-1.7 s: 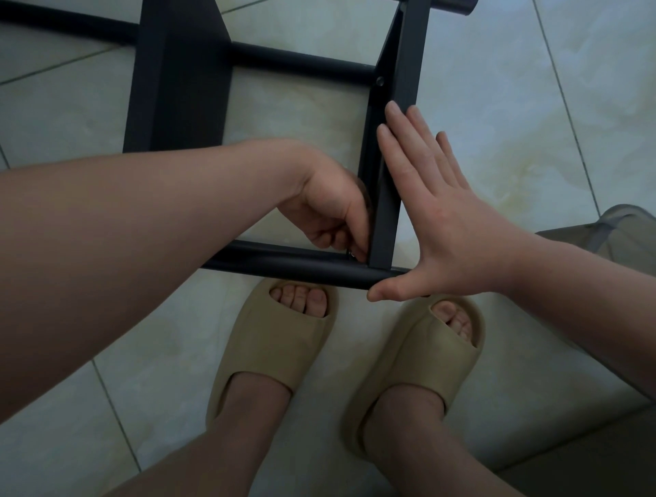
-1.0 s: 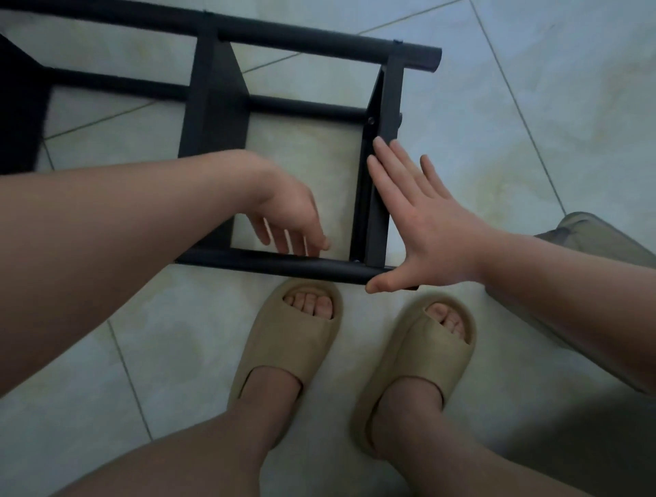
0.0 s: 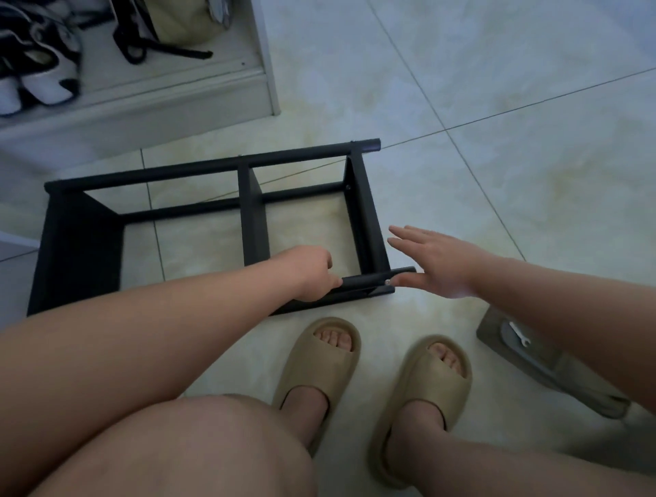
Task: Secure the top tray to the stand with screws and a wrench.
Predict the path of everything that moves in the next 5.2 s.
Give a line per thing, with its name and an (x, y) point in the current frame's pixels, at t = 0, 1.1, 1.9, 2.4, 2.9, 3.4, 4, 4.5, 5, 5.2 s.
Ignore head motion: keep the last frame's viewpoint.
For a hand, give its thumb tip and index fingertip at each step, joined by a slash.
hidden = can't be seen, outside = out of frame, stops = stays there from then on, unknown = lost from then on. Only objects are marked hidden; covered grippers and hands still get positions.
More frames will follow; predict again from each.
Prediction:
black metal three-tier stand: (231, 234) (220, 212) (220, 212) (220, 212) (220, 212) (220, 212) (220, 212) (220, 212) (248, 226) (255, 233)
small silver wrench: (520, 335) (522, 334) (562, 291) (629, 221) (595, 253) (424, 243) (376, 227) (358, 221) (364, 269) (370, 282)
left hand: (342, 276)/(327, 264) (521, 315)/(503, 307) (511, 300)/(491, 304) (485, 256)/(472, 262) (439, 317)/(442, 292) (405, 275)/(399, 273) (409, 213)/(430, 217) (344, 227)/(344, 240) (349, 273)/(350, 279) (353, 283)/(354, 291)
right hand: (391, 278)/(388, 233) (537, 340)/(532, 330) (568, 318)/(556, 312) outside (608, 305)/outside (470, 270)/(485, 274) (452, 248)/(453, 254) (405, 250)/(397, 226) (371, 285)/(360, 200) (373, 293)/(367, 212)

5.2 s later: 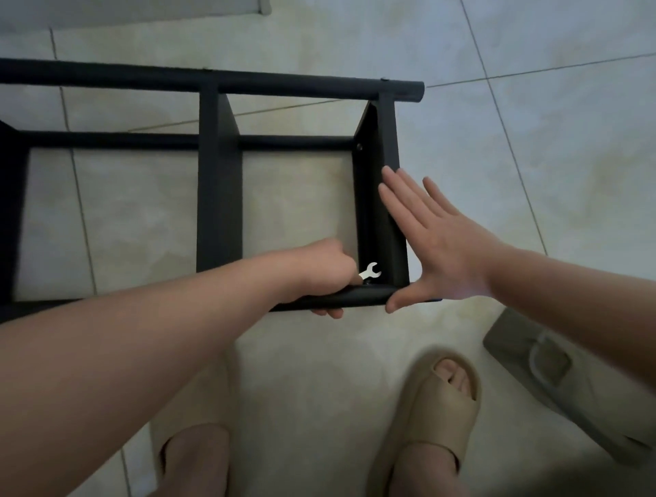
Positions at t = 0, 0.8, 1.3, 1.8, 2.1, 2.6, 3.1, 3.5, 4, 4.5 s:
black metal three-tier stand: (213, 195) (235, 194) (237, 183) (234, 185) stops
small silver wrench: (367, 274) (354, 316) (379, 305) (383, 294) (385, 296) (382, 299) (383, 299) (384, 297) (382, 301) (373, 311)
left hand: (348, 281)/(348, 290) (344, 310)/(347, 308) (369, 297)/(377, 299) (385, 289)/(384, 298) (387, 284)/(386, 289) (382, 283)/(382, 287) (384, 283)/(383, 290) (385, 283)/(385, 290) (381, 289)/(382, 296) (360, 299)/(364, 310)
right hand: (378, 306)/(382, 184) (372, 359)/(390, 237) stops

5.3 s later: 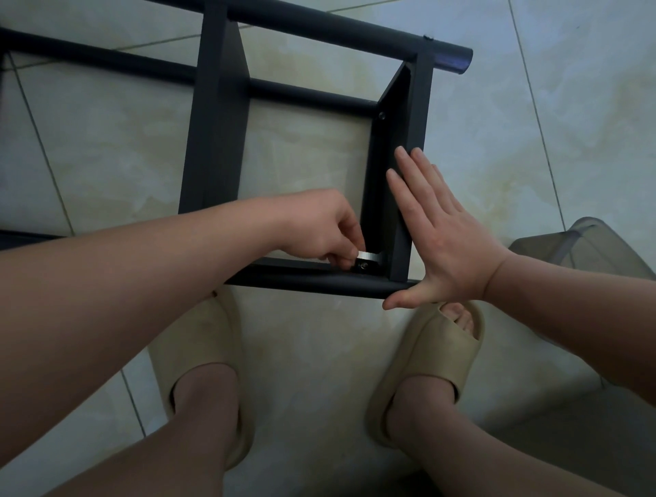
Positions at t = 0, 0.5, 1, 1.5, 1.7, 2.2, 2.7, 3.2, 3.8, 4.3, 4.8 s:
small silver wrench: (367, 256) (386, 233) (385, 221) (380, 241) (387, 233) (386, 238) (381, 241) (375, 250) (377, 262) (382, 249) (385, 224)
left hand: (355, 253)/(361, 255) (384, 223)/(386, 230) (387, 205)/(382, 210) (381, 224)/(381, 230) (387, 218)/(386, 225) (387, 222)/(386, 231) (378, 226)/(379, 235) (361, 243)/(365, 252) (367, 265)/(363, 270) (378, 238)/(383, 239) (384, 210)/(381, 207)

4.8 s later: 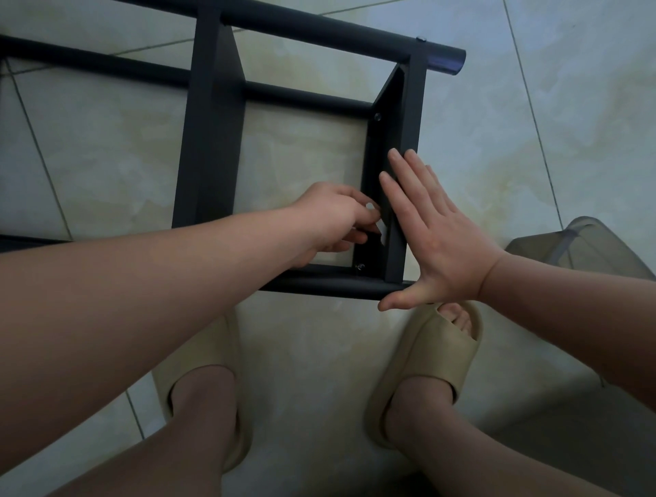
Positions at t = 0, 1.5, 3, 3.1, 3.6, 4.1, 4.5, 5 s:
black metal three-tier stand: (209, 130) (209, 130) (208, 136) (205, 131) (207, 173) (190, 154) outside outside
small silver wrench: (380, 225) (375, 243) (344, 236) (331, 217) outside outside (356, 138) (311, 449)
left hand: (379, 211)/(376, 208) (368, 232)/(372, 240) (330, 240)/(334, 251) (315, 219)/(319, 232) outside outside (272, 157)/(294, 153) (261, 449)/(266, 457)
right hand: (367, 293)/(385, 171) (368, 293)/(385, 171) (372, 300)/(380, 176) (386, 289)/(380, 175) (400, 109)/(409, 16) (411, 102)/outside (501, 273)/(516, 209) outside

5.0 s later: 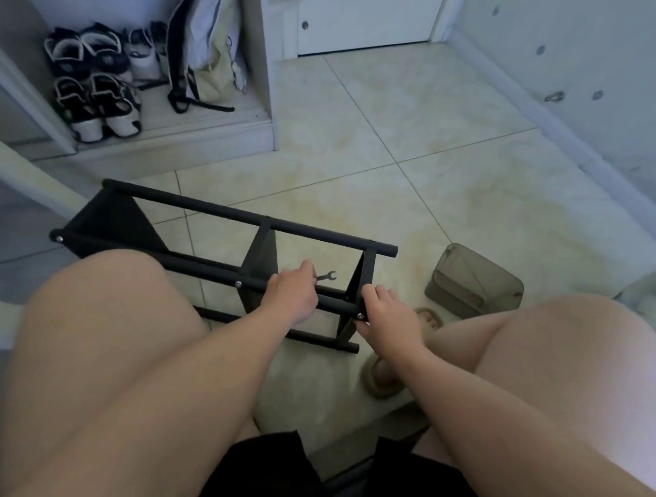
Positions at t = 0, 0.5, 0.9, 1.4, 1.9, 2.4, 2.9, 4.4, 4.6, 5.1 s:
black metal three-tier stand: (241, 266) (234, 289) (233, 295) (241, 291) (244, 290) (241, 289) stops
small silver wrench: (324, 277) (313, 310) (313, 328) (331, 340) (347, 325) (343, 326) (341, 327) (334, 336) (332, 339) (328, 346)
left hand: (309, 278)/(311, 279) (295, 314)/(299, 314) (295, 328)/(298, 333) (320, 331)/(329, 335) (349, 317)/(345, 317) (343, 316)/(347, 320) (339, 317)/(343, 324) (327, 323)/(330, 331) (325, 328)/(330, 337) (318, 341)/(323, 350)
right hand: (358, 317)/(363, 300) (342, 365)/(357, 299) (332, 385)/(361, 292) (333, 383)/(361, 293) (330, 383)/(360, 293) (326, 381)/(358, 292) stops

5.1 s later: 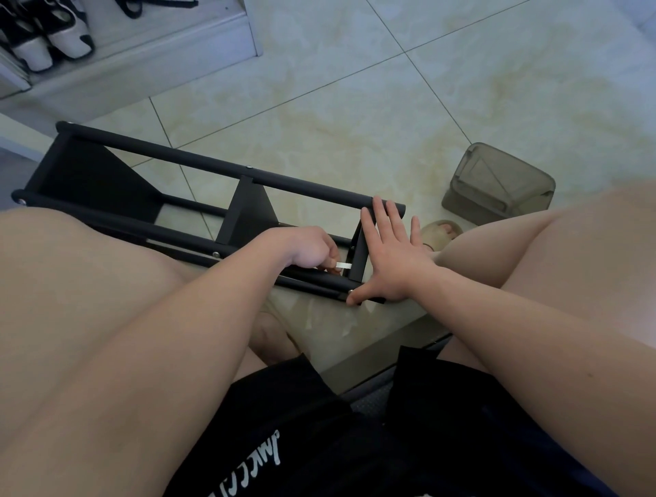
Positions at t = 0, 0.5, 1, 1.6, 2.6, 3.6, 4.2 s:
small silver wrench: (342, 265) (337, 259) (348, 253) (354, 242) (351, 251) (351, 249) (348, 254)
left hand: (331, 262)/(337, 270) (325, 253)/(333, 255) (349, 238)/(351, 238) (352, 233)/(354, 236) (349, 241)/(350, 247) (347, 238)/(350, 244) (339, 241)/(343, 251)

